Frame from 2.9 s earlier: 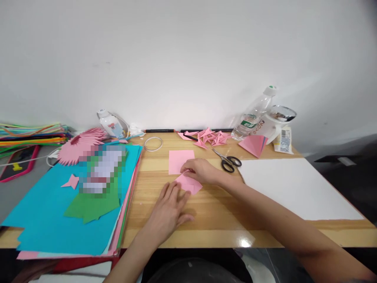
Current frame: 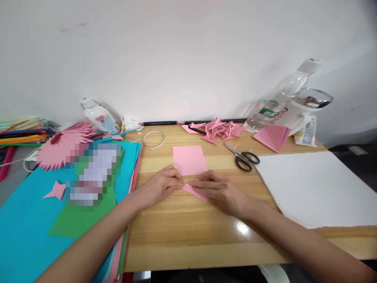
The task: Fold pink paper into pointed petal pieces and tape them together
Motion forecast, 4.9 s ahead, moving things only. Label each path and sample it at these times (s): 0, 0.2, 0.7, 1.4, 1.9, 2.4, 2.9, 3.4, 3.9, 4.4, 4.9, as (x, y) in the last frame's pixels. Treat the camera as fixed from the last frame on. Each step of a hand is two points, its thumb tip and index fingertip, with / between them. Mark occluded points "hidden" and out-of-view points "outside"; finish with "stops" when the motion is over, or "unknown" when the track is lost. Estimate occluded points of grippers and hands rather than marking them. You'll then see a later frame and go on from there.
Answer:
folded pink paper: (196, 190) (196, 190) (196, 190) (196, 191) (197, 191) (197, 191) (200, 191) (203, 190) (203, 190) (201, 191) (204, 187)
left hand: (183, 186)/(187, 192) (182, 180)/(186, 182) (186, 184)/(182, 183) (184, 180)/(184, 183) (184, 183)/(182, 184) (184, 181)/(183, 185) (194, 204)/(197, 193) (196, 206)/(198, 193) (198, 207)/(200, 192) (198, 206)/(198, 193) (202, 198)/(206, 188)
right hand: (205, 193)/(189, 187) (205, 193)/(189, 189) (206, 192)/(190, 188) (207, 191)/(190, 190) (206, 191)/(191, 190) (205, 191)/(190, 190) (206, 188)/(194, 178) (205, 183)/(194, 177) (204, 182)/(196, 178) (204, 185)/(199, 180) (206, 186)/(203, 186)

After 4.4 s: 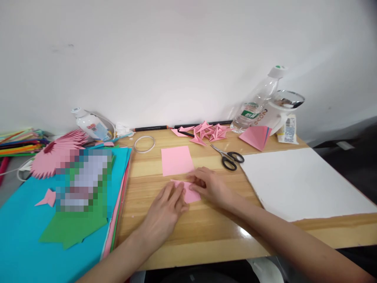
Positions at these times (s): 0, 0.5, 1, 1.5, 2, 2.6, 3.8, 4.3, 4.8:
folded pink paper: (189, 192) (189, 188) (181, 180) (178, 183) (180, 185) (180, 186) (182, 194) (186, 206) (180, 192)
left hand: (185, 206)/(186, 195) (187, 198)/(191, 188) (186, 172)/(174, 185) (182, 174)/(174, 187) (182, 175)/(175, 189) (183, 178)/(175, 191) (174, 171)/(176, 173) (172, 178)/(170, 184) (180, 175)/(180, 187)
right hand: (192, 186)/(187, 182) (191, 187)/(189, 187) (180, 183)/(183, 177) (179, 184)/(181, 180) (180, 186)/(184, 181) (178, 190)/(180, 182) (183, 201)/(183, 196) (187, 212)/(185, 206) (180, 196)/(184, 194)

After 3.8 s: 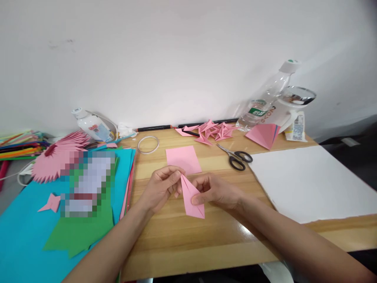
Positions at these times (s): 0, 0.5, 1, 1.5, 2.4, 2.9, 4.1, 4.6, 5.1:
folded pink paper: (193, 197) (198, 210) (190, 195) (190, 193) (188, 191) (188, 194) (185, 191) (181, 187) (192, 190)
left hand: (183, 173)/(185, 175) (183, 180)/(180, 187) (190, 177)/(189, 189) (190, 178)/(187, 189) (190, 179)/(187, 189) (191, 181)/(186, 190) (182, 173)/(179, 185) (176, 169)/(173, 180) (190, 180)/(188, 183)
right hand: (195, 205)/(194, 199) (200, 217)/(196, 209) (191, 199)/(194, 197) (188, 196)/(193, 193) (189, 190)/(194, 192) (190, 187)/(197, 191) (192, 186)/(197, 190) (196, 186)/(196, 188) (189, 184)/(193, 186)

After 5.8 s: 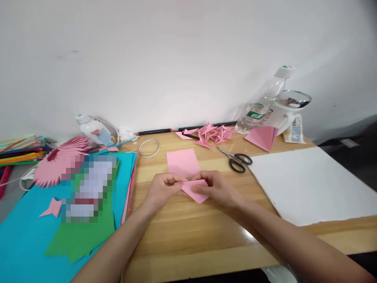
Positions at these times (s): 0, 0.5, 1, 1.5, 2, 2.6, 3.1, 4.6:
folded pink paper: (196, 189) (198, 179) (193, 183) (190, 186) (189, 183) (190, 185) (189, 187) (195, 194)
left hand: (186, 186)/(187, 184) (183, 181)/(187, 169) (193, 183)/(188, 181) (191, 184)/(189, 180) (189, 182)/(187, 179) (189, 183)/(189, 185) (192, 183)/(187, 182) (192, 185)/(191, 187)
right hand: (192, 191)/(193, 188) (197, 181)/(194, 177) (194, 182)/(199, 168) (192, 183)/(190, 180) (194, 182)/(191, 178) (196, 181)/(193, 182) (193, 182)/(193, 182) (194, 184)/(196, 190)

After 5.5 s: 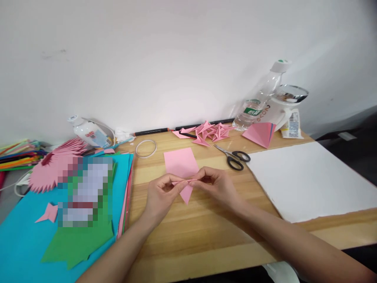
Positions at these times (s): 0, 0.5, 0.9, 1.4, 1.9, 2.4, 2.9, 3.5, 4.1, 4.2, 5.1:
folded pink paper: (186, 189) (185, 191) (185, 191) (183, 173) (183, 172) (185, 178) (186, 178) (186, 179) (183, 180) (182, 180) (179, 183)
left hand: (189, 183)/(187, 185) (188, 181)/(185, 186) (188, 182)/(185, 185) (186, 184)/(185, 178) (186, 179)/(187, 181) (188, 180)/(190, 186) (191, 184)/(192, 190) (191, 184)/(194, 192) (188, 184)/(189, 188) (186, 182)/(187, 187) (184, 183)/(184, 181)

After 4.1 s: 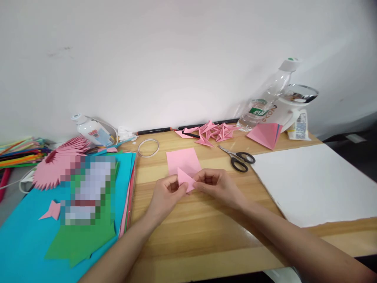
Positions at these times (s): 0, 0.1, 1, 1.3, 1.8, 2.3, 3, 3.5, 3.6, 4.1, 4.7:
folded pink paper: (186, 181) (185, 181) (182, 183) (182, 186) (184, 190) (183, 189) (191, 196) (189, 186) (188, 187) (183, 187) (183, 187)
left hand: (191, 185)/(192, 189) (189, 183)/(190, 188) (187, 184)/(188, 181) (184, 185)/(184, 185) (184, 187)/(184, 184) (184, 188)/(182, 185) (195, 192)/(194, 194) (199, 192)/(194, 178) (197, 188)/(193, 181) (191, 184)/(189, 189) (191, 184)/(187, 189)
right hand: (193, 185)/(193, 187) (192, 184)/(193, 185) (200, 184)/(192, 187) (201, 186)/(192, 188) (197, 188)/(192, 185) (197, 189)/(196, 189) (193, 187)/(195, 197) (193, 182)/(196, 193) (192, 183)/(198, 192) (190, 186)/(193, 191) (188, 190)/(191, 190)

